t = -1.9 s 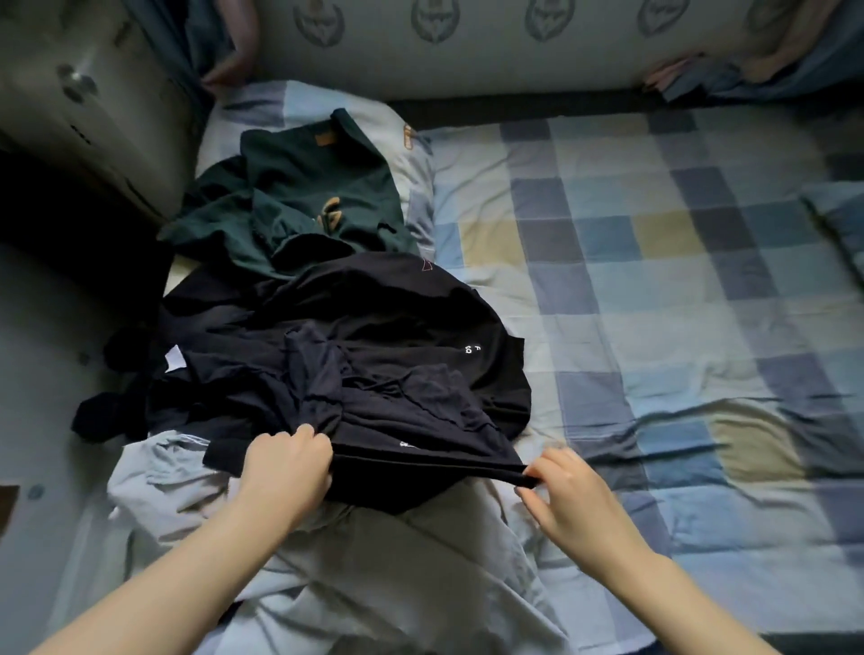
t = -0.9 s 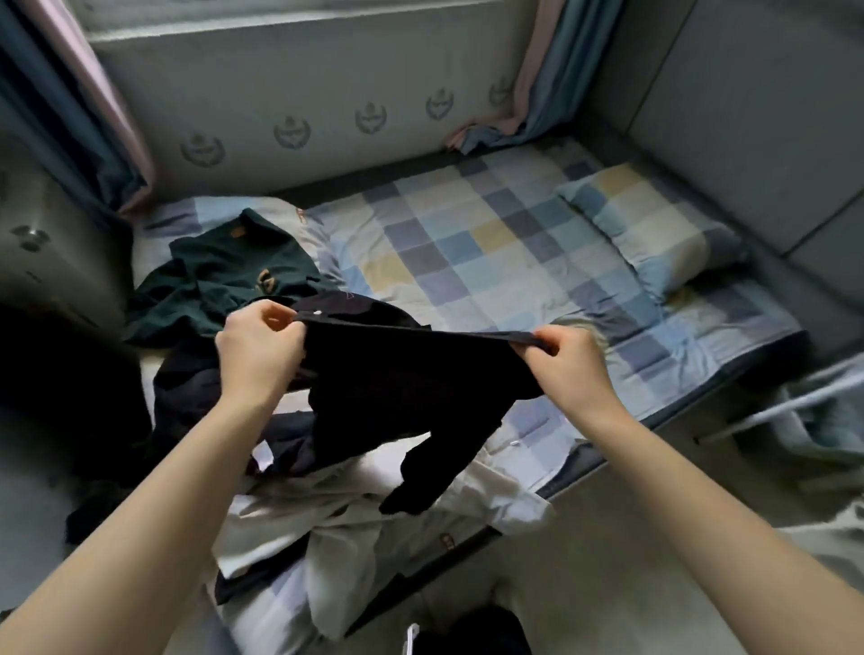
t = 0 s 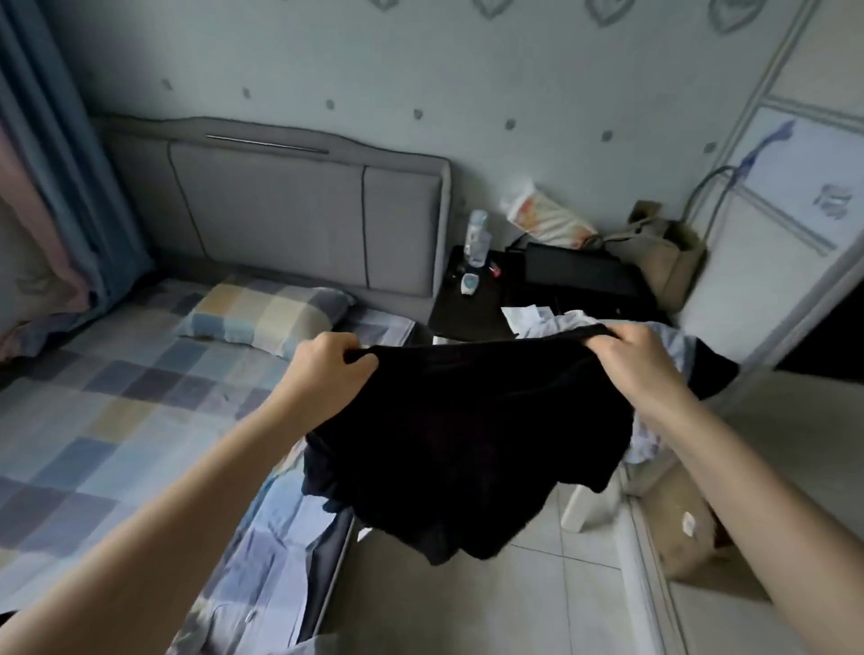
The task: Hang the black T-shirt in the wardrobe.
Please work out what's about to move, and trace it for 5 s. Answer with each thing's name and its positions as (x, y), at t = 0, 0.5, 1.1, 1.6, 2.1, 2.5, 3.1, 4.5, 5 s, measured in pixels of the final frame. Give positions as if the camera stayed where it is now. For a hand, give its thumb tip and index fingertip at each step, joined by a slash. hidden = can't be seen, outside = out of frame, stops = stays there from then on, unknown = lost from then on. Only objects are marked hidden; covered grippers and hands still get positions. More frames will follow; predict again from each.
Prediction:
black T-shirt: (466, 432) (721, 422) outside outside outside outside outside outside (840, 338)
left hand: (365, 355)/(352, 377) (587, 302)/(589, 309) outside outside outside outside outside outside outside
right hand: (586, 338)/(593, 352) (846, 328)/(854, 335) outside outside outside outside unknown

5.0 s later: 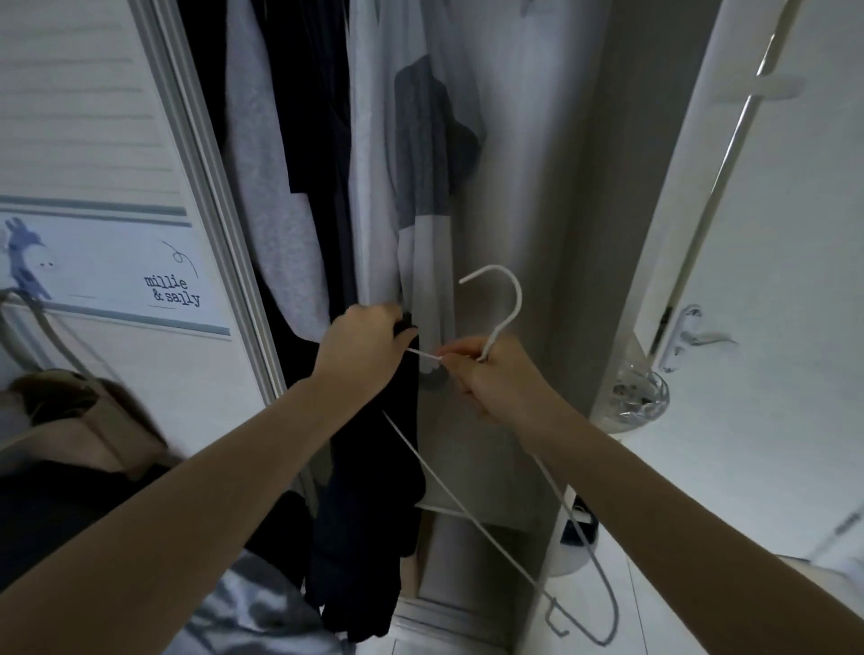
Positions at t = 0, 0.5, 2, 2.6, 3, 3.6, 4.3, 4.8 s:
black T-shirt: (367, 486) (433, 461) (411, 471) (416, 425) (370, 339) (518, 200) (499, 129) (501, 47)
white wire hanger: (493, 439) (492, 405) (411, 301) (416, 266) (321, 153) outside outside outside
left hand: (411, 321)/(388, 337) (442, 356)/(404, 347) (359, 263)/(298, 297) (328, 283)/(304, 311) (263, 189)/(244, 231) (495, 95)/(515, 44) (540, 85)/outside (497, 47)/(495, 60)
right hand: (445, 356)/(439, 372) (472, 317)/(487, 304) (476, 297)/(497, 307) (487, 270)/(503, 277) (481, 191)/(483, 225) outside outside outside

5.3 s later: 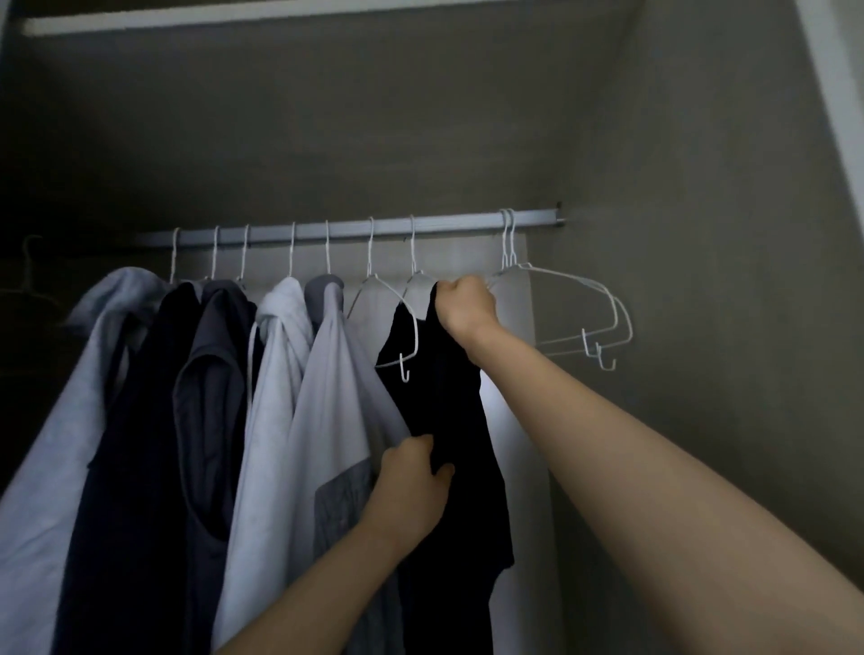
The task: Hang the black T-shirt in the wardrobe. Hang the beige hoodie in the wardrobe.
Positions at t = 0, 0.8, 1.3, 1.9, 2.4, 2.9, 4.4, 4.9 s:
black T-shirt: (452, 473) outside stops
left hand: (445, 459)/(444, 467) outside unknown
right hand: (448, 285)/(447, 306) outside unknown

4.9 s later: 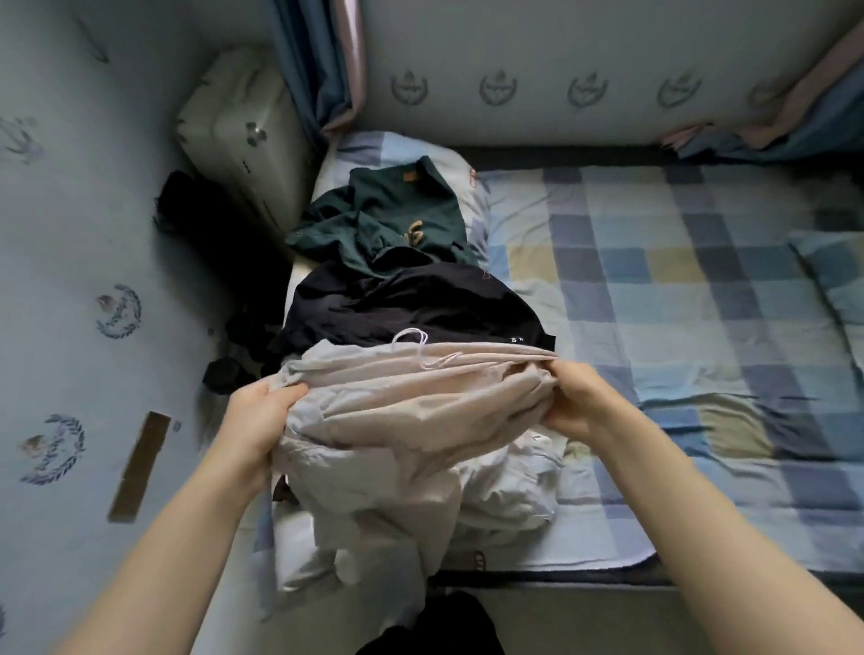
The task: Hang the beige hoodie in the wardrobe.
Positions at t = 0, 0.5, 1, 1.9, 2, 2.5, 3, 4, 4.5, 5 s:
beige zip hoodie: (398, 446) (558, 489) outside hidden hidden hidden hidden hidden hidden hidden
left hand: (308, 392)/(318, 392) (508, 518)/(495, 422) outside unknown
right hand: (532, 372)/(509, 369) (747, 473)/(668, 462) unknown

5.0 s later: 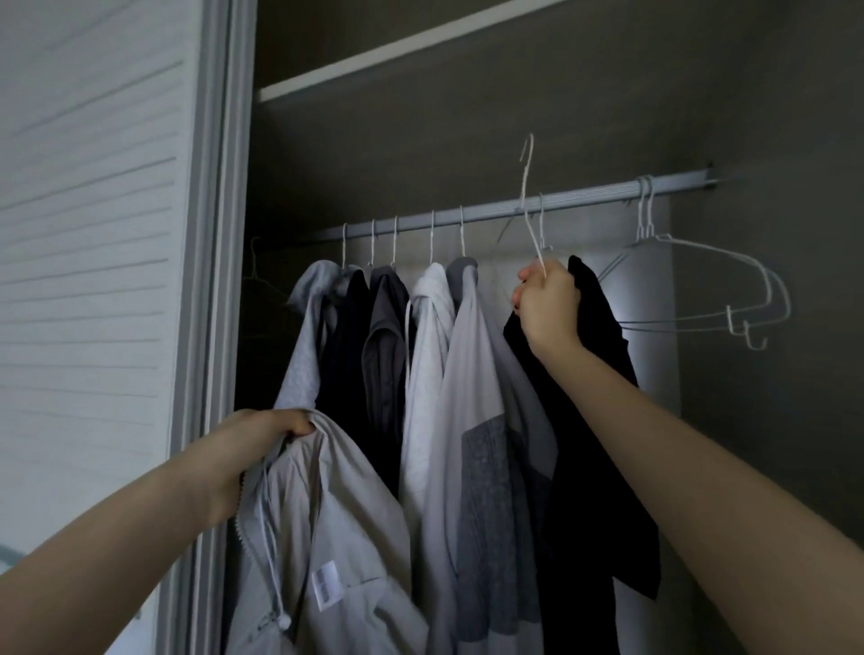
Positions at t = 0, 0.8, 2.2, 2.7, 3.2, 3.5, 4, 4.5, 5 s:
beige zip hoodie: (331, 560) outside outside outside outside outside outside outside outside
white wire hanger: (537, 277) outside outside (483, 590) outside outside outside outside outside
left hand: (299, 446)/(306, 446) (302, 525)/(295, 526) outside (342, 591)/(366, 634) outside outside outside outside outside
right hand: (539, 281)/(520, 282) (569, 516)/(577, 562) outside outside outside outside outside outside (529, 626)/(510, 651)

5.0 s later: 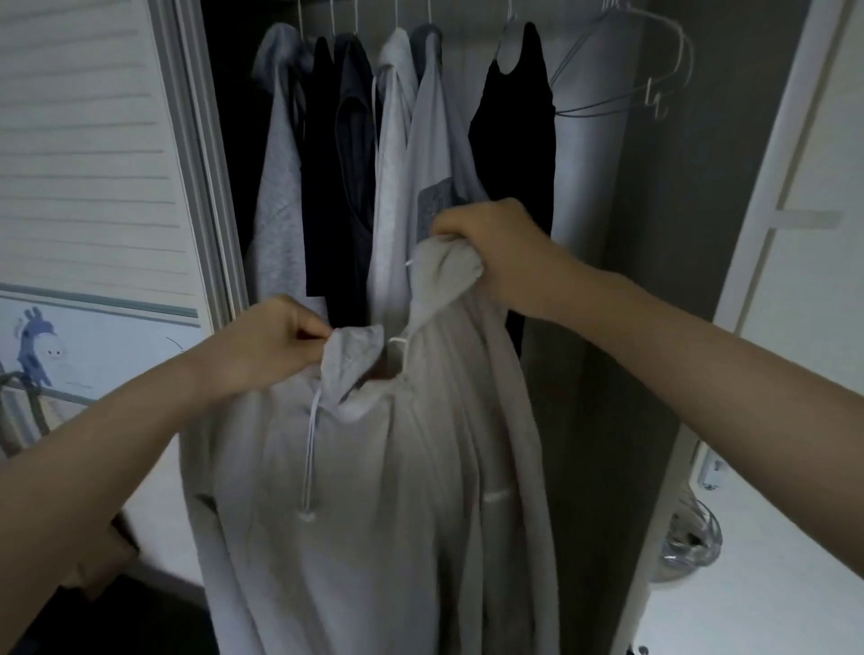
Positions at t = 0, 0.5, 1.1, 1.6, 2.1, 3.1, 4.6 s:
beige zip hoodie: (385, 493) (371, 448) (457, 404) (660, 414) (684, 348) (560, 202) (555, 251)
white wire hanger: (394, 351) (350, 278) (414, 239) (583, 182) (620, 90) outside (545, 11)
left hand: (344, 343)/(340, 369) (246, 278)/(265, 292) (335, 255)/(346, 274) (517, 237)/(514, 256) (602, 237)/(618, 205) (557, 139)/(561, 96) (405, 312)/(423, 304)
right hand: (453, 247)/(442, 264) (504, 312)/(493, 300) (560, 245)/(529, 268) (707, 103)/(688, 159) (697, 21)/(703, 79) outside (470, 236)/(464, 221)

